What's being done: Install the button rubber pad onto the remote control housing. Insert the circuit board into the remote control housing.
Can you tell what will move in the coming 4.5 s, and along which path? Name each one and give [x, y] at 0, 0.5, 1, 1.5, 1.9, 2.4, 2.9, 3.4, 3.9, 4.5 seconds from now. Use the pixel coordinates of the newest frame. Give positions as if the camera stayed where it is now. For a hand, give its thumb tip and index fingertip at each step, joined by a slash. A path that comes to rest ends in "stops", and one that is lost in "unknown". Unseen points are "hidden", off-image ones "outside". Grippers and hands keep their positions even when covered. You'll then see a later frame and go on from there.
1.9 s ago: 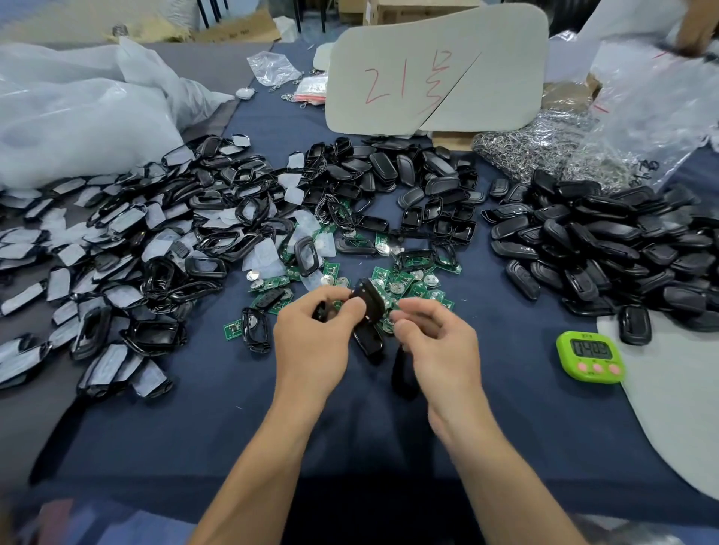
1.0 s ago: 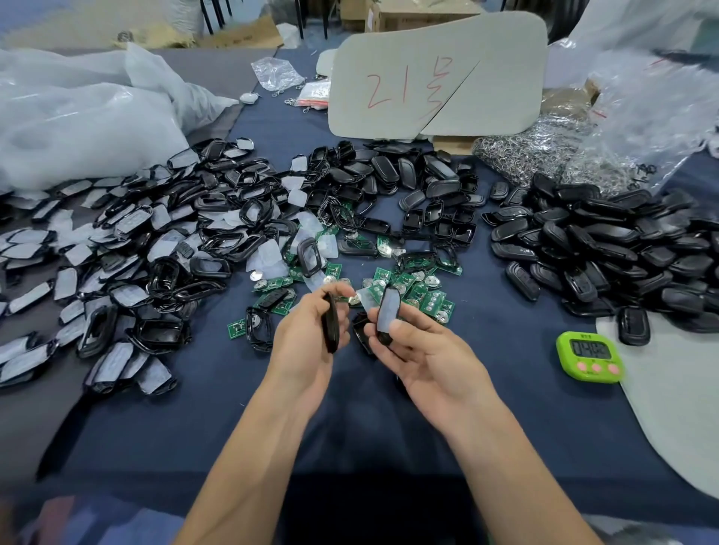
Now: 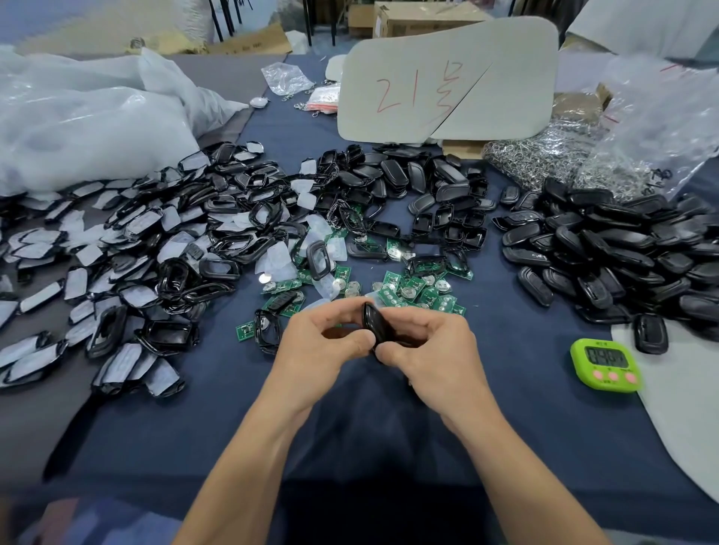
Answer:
black remote housing half: [372, 324] [372, 260] [372, 249] [370, 256] [377, 268] [375, 261] [377, 265] [370, 261] [582, 140] [549, 194]
black remote button cover: [377, 324] [376, 260] [376, 249] [374, 255] [377, 266] [375, 261] [379, 265] [372, 260] [582, 140] [549, 194]
black remote housing half: [427, 266] [427, 266] [427, 266] [427, 266] [427, 266] [427, 266] [427, 266] [427, 266] [427, 266] [410, 249]
left hand: [367, 339]/[376, 305] [371, 272]/[376, 245] [373, 256]/[376, 230] [371, 270]/[372, 237] [362, 252]/[373, 251] [363, 251]/[371, 243] [377, 263]/[384, 246] [360, 237]/[384, 246] [363, 233]/[367, 223] [353, 243]/[359, 226]
right hand: [378, 349]/[377, 311] [378, 283]/[372, 253] [378, 272]/[376, 242] [377, 275]/[371, 245] [378, 277]/[366, 245] [381, 259]/[371, 253] [380, 270]/[374, 256] [369, 271]/[365, 261] [458, 210]/[471, 179] [424, 214]/[413, 217]

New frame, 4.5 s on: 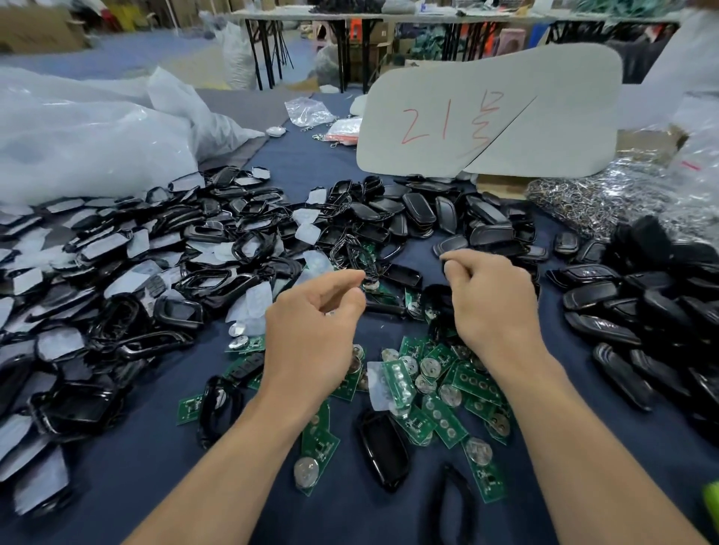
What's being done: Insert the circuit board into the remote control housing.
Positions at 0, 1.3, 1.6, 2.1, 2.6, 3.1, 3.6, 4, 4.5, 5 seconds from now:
black remote housing half: [438, 306] [364, 299] [361, 298] [373, 310] [371, 299] [365, 302] [365, 296] [356, 300] [357, 302] [365, 297]
green circuit board: hidden [414, 286] [387, 310] [392, 286] [411, 279] [376, 291] [371, 293] [362, 298] [359, 302] [369, 296]
left hand: [359, 291]/[369, 269] [359, 294]/[367, 263] [357, 308]/[355, 270] [363, 330]/[363, 291] [361, 323]/[345, 296] [361, 321]/[341, 304] [364, 307]/[332, 298] [360, 305]/[327, 299] [353, 306]/[330, 292] [360, 303]/[367, 279]
right hand: [458, 258]/[442, 261] [429, 276]/[417, 275] [388, 323]/[374, 298] [402, 280]/[388, 271] [407, 281]/[418, 236] [387, 280]/[382, 276] [388, 281]/[382, 289] [376, 284]/[376, 299] [373, 296]/[373, 301] [382, 298]/[373, 300]

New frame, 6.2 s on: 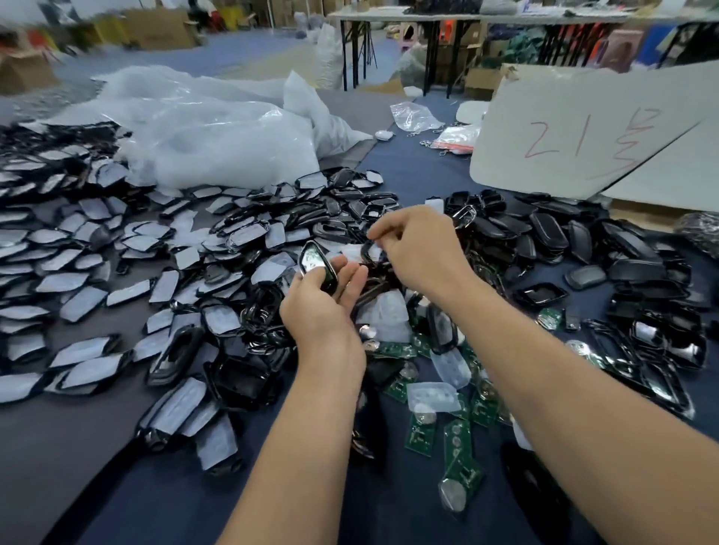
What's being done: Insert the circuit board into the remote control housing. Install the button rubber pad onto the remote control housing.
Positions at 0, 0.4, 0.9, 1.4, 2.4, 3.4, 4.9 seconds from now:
black remote housing half: [317, 266] [306, 275] [314, 273] [405, 280] [458, 292] [450, 290] [452, 287]
green circuit board: [316, 265] [306, 274] [313, 271] [406, 270] [459, 292] [452, 290] [452, 288]
black remote button cover: hidden hidden [290, 225] [481, 299] [504, 305] [490, 319] [489, 308]
translucent rubber button pad: hidden hidden [290, 223] [484, 298] [504, 301] [491, 314] [491, 300]
left hand: [324, 275]/[332, 264] [308, 282]/[317, 274] [316, 279]/[324, 275] [407, 288]/[409, 285] [482, 308]/[488, 311] [486, 299]/[460, 315] [498, 294]/[455, 313]
right hand: [389, 235]/[367, 239] [312, 227]/[296, 235] [300, 225]/[310, 228] [477, 298]/[496, 318] [504, 301]/[506, 314] [488, 334]/[490, 332] [486, 317]/[490, 320]

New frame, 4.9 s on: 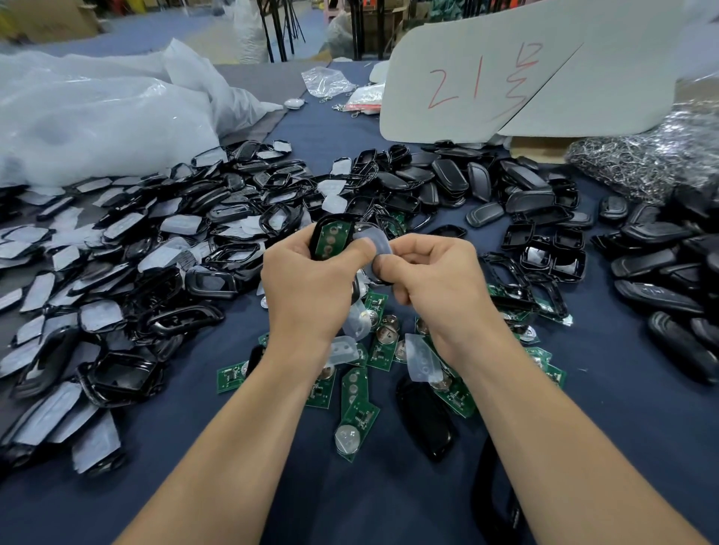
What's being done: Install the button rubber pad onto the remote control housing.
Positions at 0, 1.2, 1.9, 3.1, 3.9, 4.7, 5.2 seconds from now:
black remote button cover: [373, 254] [385, 257] [373, 239] [382, 255] [398, 254] [393, 262] [392, 259]
translucent rubber button pad: [373, 246] hidden hidden [379, 248] [394, 241] [390, 246] [390, 247]
left hand: [375, 238]/[342, 266] [370, 236]/[360, 257] [358, 243]/[350, 253] [365, 243]/[332, 266] [377, 251]/[373, 249] [378, 253]/[376, 251] [378, 253]/[379, 253]
right hand: [375, 265]/[375, 266] [371, 251]/[375, 262] [381, 248]/[382, 243] [391, 230]/[382, 246] [400, 236]/[400, 238] [397, 235]/[398, 246] [396, 239]/[398, 245]

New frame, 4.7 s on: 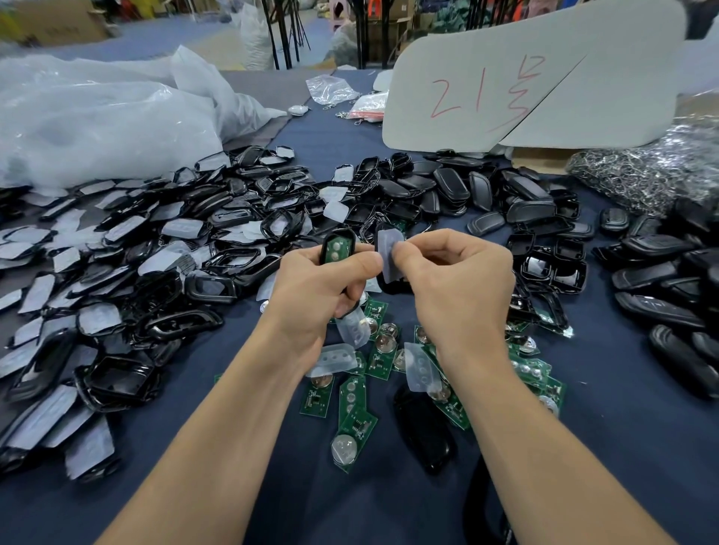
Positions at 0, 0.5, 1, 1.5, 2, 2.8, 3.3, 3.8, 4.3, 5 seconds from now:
black remote housing half: [337, 248] [337, 246] [333, 246] [329, 247] [332, 244] [322, 242] [331, 253] [343, 249] [328, 255] [333, 246]
green circuit board: [337, 249] [337, 248] [333, 247] [329, 248] [332, 245] [322, 244] [330, 256] [344, 248] [328, 255] [335, 248]
black remote button cover: [393, 270] [392, 267] [390, 275] [378, 279] [396, 258] [377, 248] [389, 251] [379, 260] [393, 248] [386, 258]
translucent rubber button pad: [390, 254] [390, 255] [385, 267] [374, 272] hidden hidden [391, 241] [381, 248] [396, 241] [388, 251]
left hand: [378, 260]/[376, 259] [378, 261]/[379, 261] [372, 251]/[361, 274] [368, 254]/[344, 273] [370, 235]/[363, 271] [376, 247]/[358, 264] [331, 227]/[362, 244] [338, 246]/[358, 243] [333, 250]/[337, 245] [328, 235]/[333, 228]
right hand: [397, 243]/[398, 254] [397, 247]/[398, 253] [394, 259]/[398, 238] [379, 272]/[379, 252] [392, 260]/[378, 243] [376, 269]/[372, 234] [398, 252]/[383, 236] [382, 261]/[373, 241] [401, 254]/[384, 236] [394, 257]/[372, 246]

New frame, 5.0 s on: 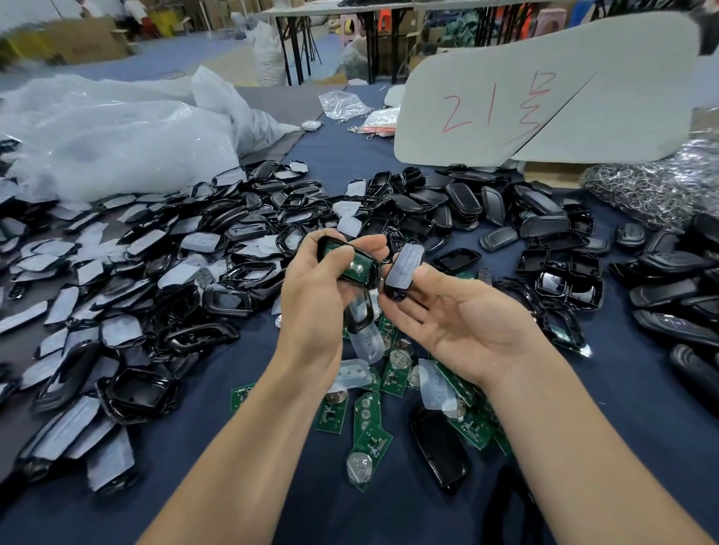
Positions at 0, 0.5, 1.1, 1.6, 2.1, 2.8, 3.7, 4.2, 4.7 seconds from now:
black remote housing half: [348, 262] [356, 263] [360, 298] [358, 294] [359, 280] [389, 282] [397, 282] [400, 288] [396, 272]
green circuit board: [351, 264] [358, 264] [362, 307] [358, 294] [359, 275] hidden hidden hidden hidden
black remote button cover: [401, 274] [405, 271] [396, 263] [403, 271] [382, 279] [392, 280] [400, 281] [401, 287] [396, 270]
left hand: [343, 251]/[349, 245] [356, 257]/[356, 246] [387, 279]/[391, 276] [342, 256]/[392, 261] [363, 272]/[376, 244] [395, 298]/[383, 239] [399, 301]/[398, 257] [386, 280]/[398, 266] [392, 283]/[400, 259]
right hand: [409, 274]/[387, 263] [405, 274]/[393, 258] [391, 282]/[392, 249] [402, 273]/[392, 263] [380, 300]/[380, 269] [398, 306]/[390, 270] [400, 303]/[397, 265] [409, 278]/[398, 266] [407, 281]/[407, 259]

